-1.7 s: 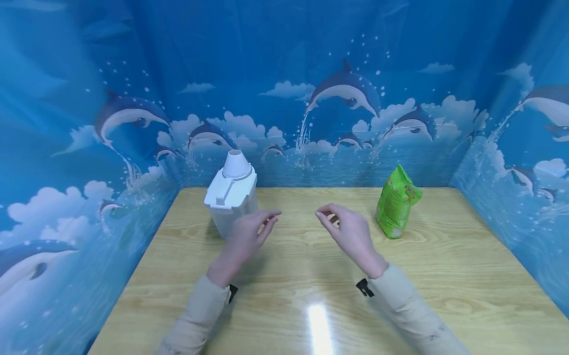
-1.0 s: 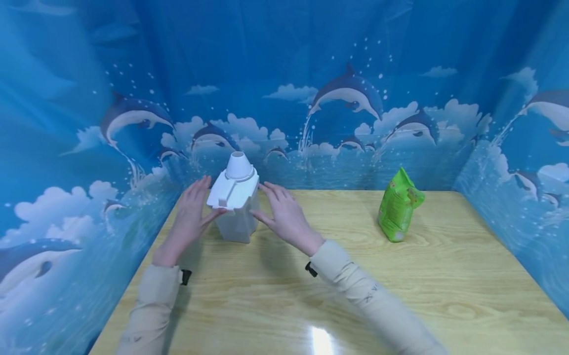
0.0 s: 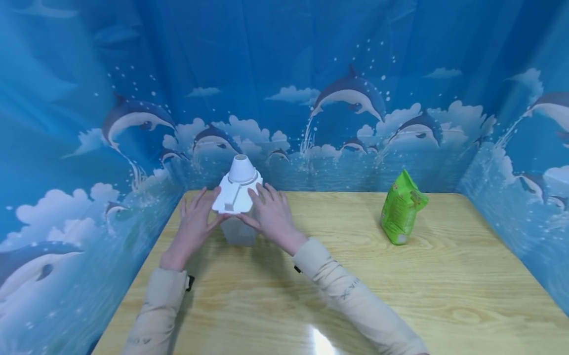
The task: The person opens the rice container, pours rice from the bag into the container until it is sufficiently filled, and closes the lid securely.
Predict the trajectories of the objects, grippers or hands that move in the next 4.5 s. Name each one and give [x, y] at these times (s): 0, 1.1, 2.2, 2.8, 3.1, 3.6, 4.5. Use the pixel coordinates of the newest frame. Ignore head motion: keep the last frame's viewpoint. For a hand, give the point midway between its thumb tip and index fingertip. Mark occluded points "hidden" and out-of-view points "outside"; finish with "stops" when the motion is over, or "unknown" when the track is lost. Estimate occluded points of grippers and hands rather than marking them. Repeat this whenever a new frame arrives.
white lidded plastic rice container: [239, 203] [244, 207] [256, 209] [263, 209] [266, 210] [274, 211] [283, 213]
left hand: [224, 201] [230, 206] [242, 208] [249, 208] unknown
right hand: [243, 203] [250, 207] [263, 209] [270, 210] [275, 211] [283, 212] [293, 214]

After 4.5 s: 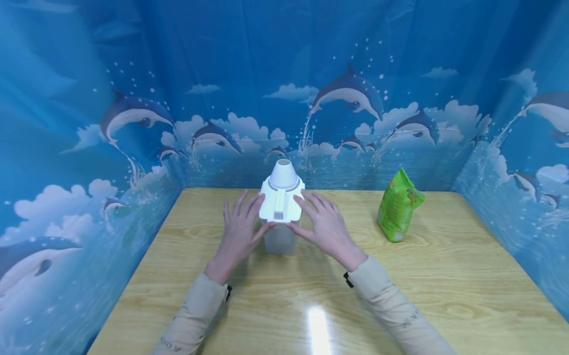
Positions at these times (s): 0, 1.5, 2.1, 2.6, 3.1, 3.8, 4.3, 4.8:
white lidded plastic rice container: [282, 210] [299, 215] [305, 217] [311, 219] [314, 222] [316, 226] stops
left hand: [269, 208] [286, 214] [293, 216] [299, 218] [302, 222] [304, 227] stops
right hand: [292, 212] [311, 216] [318, 217] [325, 220] [329, 224] [332, 228] [332, 228] [325, 227]

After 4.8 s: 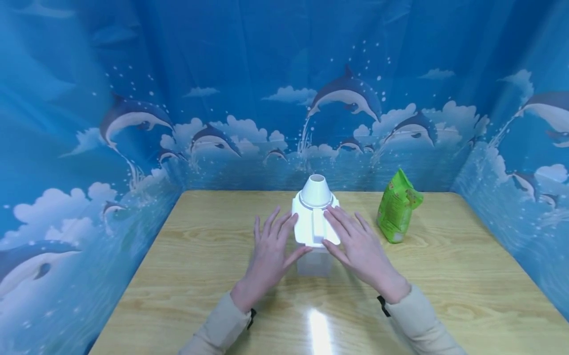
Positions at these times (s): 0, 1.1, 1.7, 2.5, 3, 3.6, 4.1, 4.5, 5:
left hand: [303, 231] [292, 206] [296, 213] [297, 215] [297, 215] [295, 213] [291, 205] [296, 201] [311, 226]

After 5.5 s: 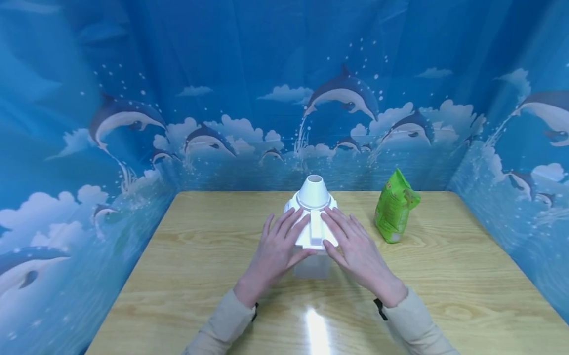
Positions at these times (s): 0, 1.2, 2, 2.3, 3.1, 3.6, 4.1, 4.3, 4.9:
right hand: [322, 229] [338, 211] [335, 215] [331, 219] [330, 218] [332, 216] [337, 211] [338, 213] [324, 233]

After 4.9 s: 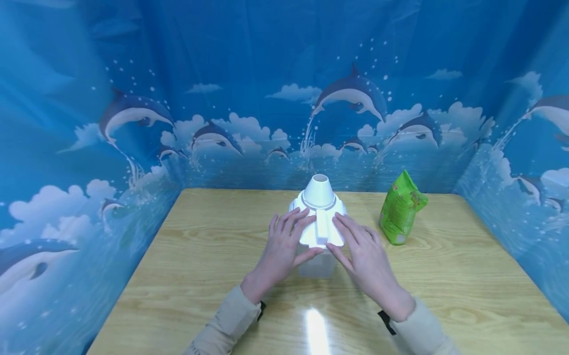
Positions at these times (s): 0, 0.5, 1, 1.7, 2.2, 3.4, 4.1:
left hand: [318, 235] [316, 234] [323, 239] [301, 223] [291, 207] [292, 231] [292, 229]
right hand: [331, 233] [332, 231] [341, 224] [352, 223] [346, 234] [355, 216] [323, 226]

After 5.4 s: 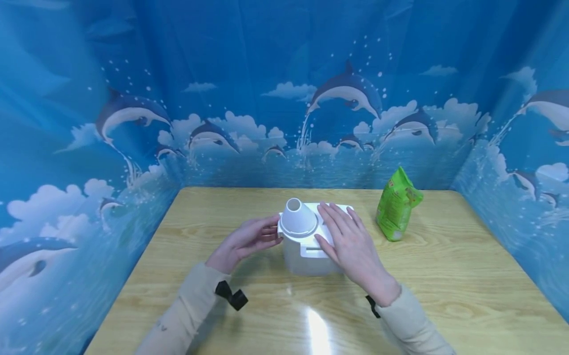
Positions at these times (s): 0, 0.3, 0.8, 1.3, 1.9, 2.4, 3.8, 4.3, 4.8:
left hand: [281, 221] [280, 220] [279, 220] [277, 205] [295, 222] stops

